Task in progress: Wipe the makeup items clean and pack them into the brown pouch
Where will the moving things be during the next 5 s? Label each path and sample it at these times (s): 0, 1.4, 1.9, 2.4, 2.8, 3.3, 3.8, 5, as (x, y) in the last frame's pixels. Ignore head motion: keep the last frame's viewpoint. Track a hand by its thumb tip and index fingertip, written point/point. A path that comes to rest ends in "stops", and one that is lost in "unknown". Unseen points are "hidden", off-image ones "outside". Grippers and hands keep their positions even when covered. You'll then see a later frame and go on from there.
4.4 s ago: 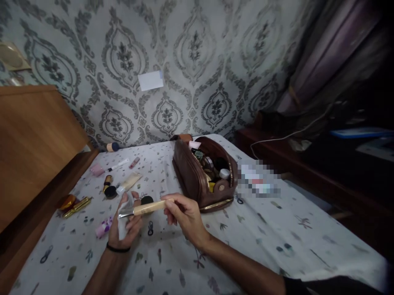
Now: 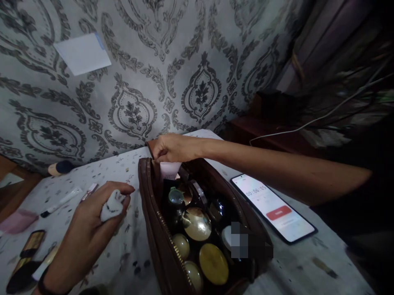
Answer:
white cleaning wipe: (113, 206) (93, 244) (63, 275) outside (44, 278) outside outside hidden
cream tube with white cap: (44, 265) (44, 265) (44, 265) (44, 265) (44, 265) (54, 253) outside outside
left hand: (129, 198)/(133, 192) (107, 240)/(112, 229) (81, 265)/(88, 249) (12, 276)/(27, 278) (41, 270)/(62, 262) (51, 269)/(54, 247) outside outside
right hand: (159, 160)/(162, 167) (166, 154)/(157, 163) (138, 198)/(156, 187) unknown

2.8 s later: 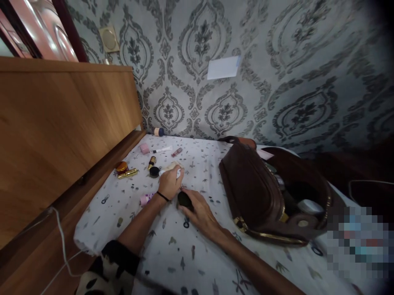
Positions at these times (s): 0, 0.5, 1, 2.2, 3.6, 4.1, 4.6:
white cleaning wipe: (179, 174) (190, 186) (207, 204) hidden (186, 215) (183, 218) (200, 197)
cream tube with white cap: (167, 169) (173, 169) (221, 188) (205, 216) (202, 205) (218, 208) (242, 202)
left hand: (182, 169)/(183, 173) (170, 175)/(170, 167) (207, 202)/(214, 186) (203, 199)/(196, 176) (200, 185)/(203, 195) (204, 189)/(211, 205) (216, 168)/(214, 174)
right hand: (181, 205)/(178, 191) (186, 201)/(186, 189) (218, 186)/(209, 191) (208, 205)/(201, 209) (202, 211)/(204, 198) (234, 210)/(231, 204) (294, 226)/(280, 223)

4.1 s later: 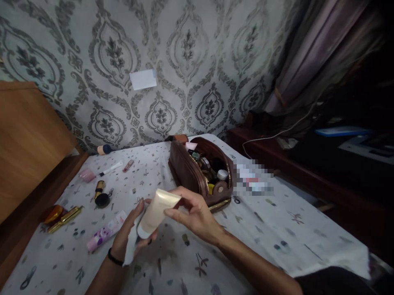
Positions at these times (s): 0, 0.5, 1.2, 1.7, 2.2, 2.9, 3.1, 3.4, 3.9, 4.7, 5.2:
white cleaning wipe: (132, 239) (144, 208) hidden hidden (200, 186) (195, 144) (193, 143) (192, 144) (186, 138) (164, 161) (165, 166)
cream tube with white cap: (156, 212) (170, 199) (172, 194) (177, 196) (242, 164) (208, 124) (199, 130) (191, 134) hidden hidden hidden
left hand: (146, 198)/(160, 208) (154, 173)/(156, 178) unknown
right hand: (165, 209)/(165, 203) (200, 201)/(197, 202) (196, 211)/(199, 220) (205, 214)/(205, 222) (255, 177)/(243, 190) (214, 124)/(218, 130) (202, 129)/(208, 133) (193, 138)/(195, 140) (189, 127)/(194, 138) (184, 143)/(180, 145) (185, 144)/(185, 147)

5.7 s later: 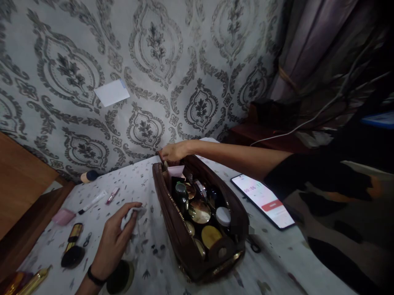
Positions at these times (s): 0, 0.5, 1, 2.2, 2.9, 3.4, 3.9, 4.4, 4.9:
white cleaning wipe: (131, 217) (116, 251) (98, 279) (85, 176) (60, 280) outside outside outside outside
peach jar with navy lid: (89, 176) (89, 176) (89, 176) (92, 174) (94, 228) (137, 279) outside (153, 285) outside
left hand: (137, 211)/(141, 206) (116, 234)/(121, 225) (98, 256)/(106, 245) (95, 173)/(85, 173) (79, 238)/(76, 230) outside/(120, 283) (145, 289)/(153, 273) outside/(142, 271) (112, 293)/outside
right hand: (165, 165)/(166, 167) (173, 151)/(172, 159) outside unknown

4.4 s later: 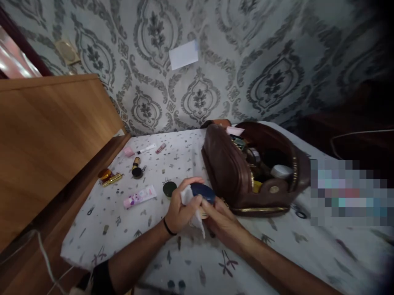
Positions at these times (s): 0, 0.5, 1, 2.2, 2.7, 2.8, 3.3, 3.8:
white cleaning wipe: (191, 205) (185, 209) (194, 207) (256, 129) (235, 136) stops
peach jar with navy lid: (203, 199) (196, 208) (204, 197) (359, 179) (303, 123) (292, 126) (254, 140) (250, 139)
left hand: (204, 196)/(203, 182) (188, 180)/(193, 194) (206, 203)/(198, 179) (261, 134)/(255, 130) (251, 144)/(248, 141) (249, 144)/(244, 142) (244, 144)/(236, 142) (245, 143)/(238, 138)
right hand: (201, 197)/(189, 189) (191, 208)/(182, 188) (208, 182)/(192, 188) (367, 196)/(310, 148) (285, 132)/(296, 105) (273, 136)/(280, 111) (253, 152)/(248, 136) (252, 151)/(240, 133)

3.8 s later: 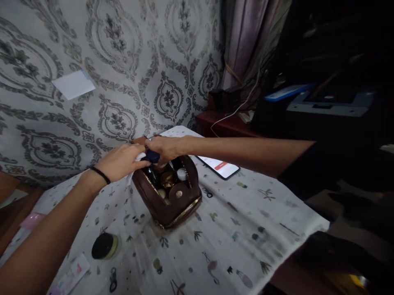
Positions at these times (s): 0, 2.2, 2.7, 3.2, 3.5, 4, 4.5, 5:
white cleaning wipe: (140, 157) (130, 152) (105, 156) (56, 242) (17, 239) (29, 257) (54, 290) (99, 285)
small pink jar: (32, 220) (32, 220) (32, 220) (32, 220) (32, 220) (44, 228) (69, 245) (121, 255)
left hand: (150, 161)/(148, 157) (144, 146)/(144, 145) (114, 141)/(115, 143) (63, 237)/(69, 237) (28, 231)/(30, 225) (44, 218)/(37, 213) (72, 258)/(70, 234) (120, 269)/(117, 242)

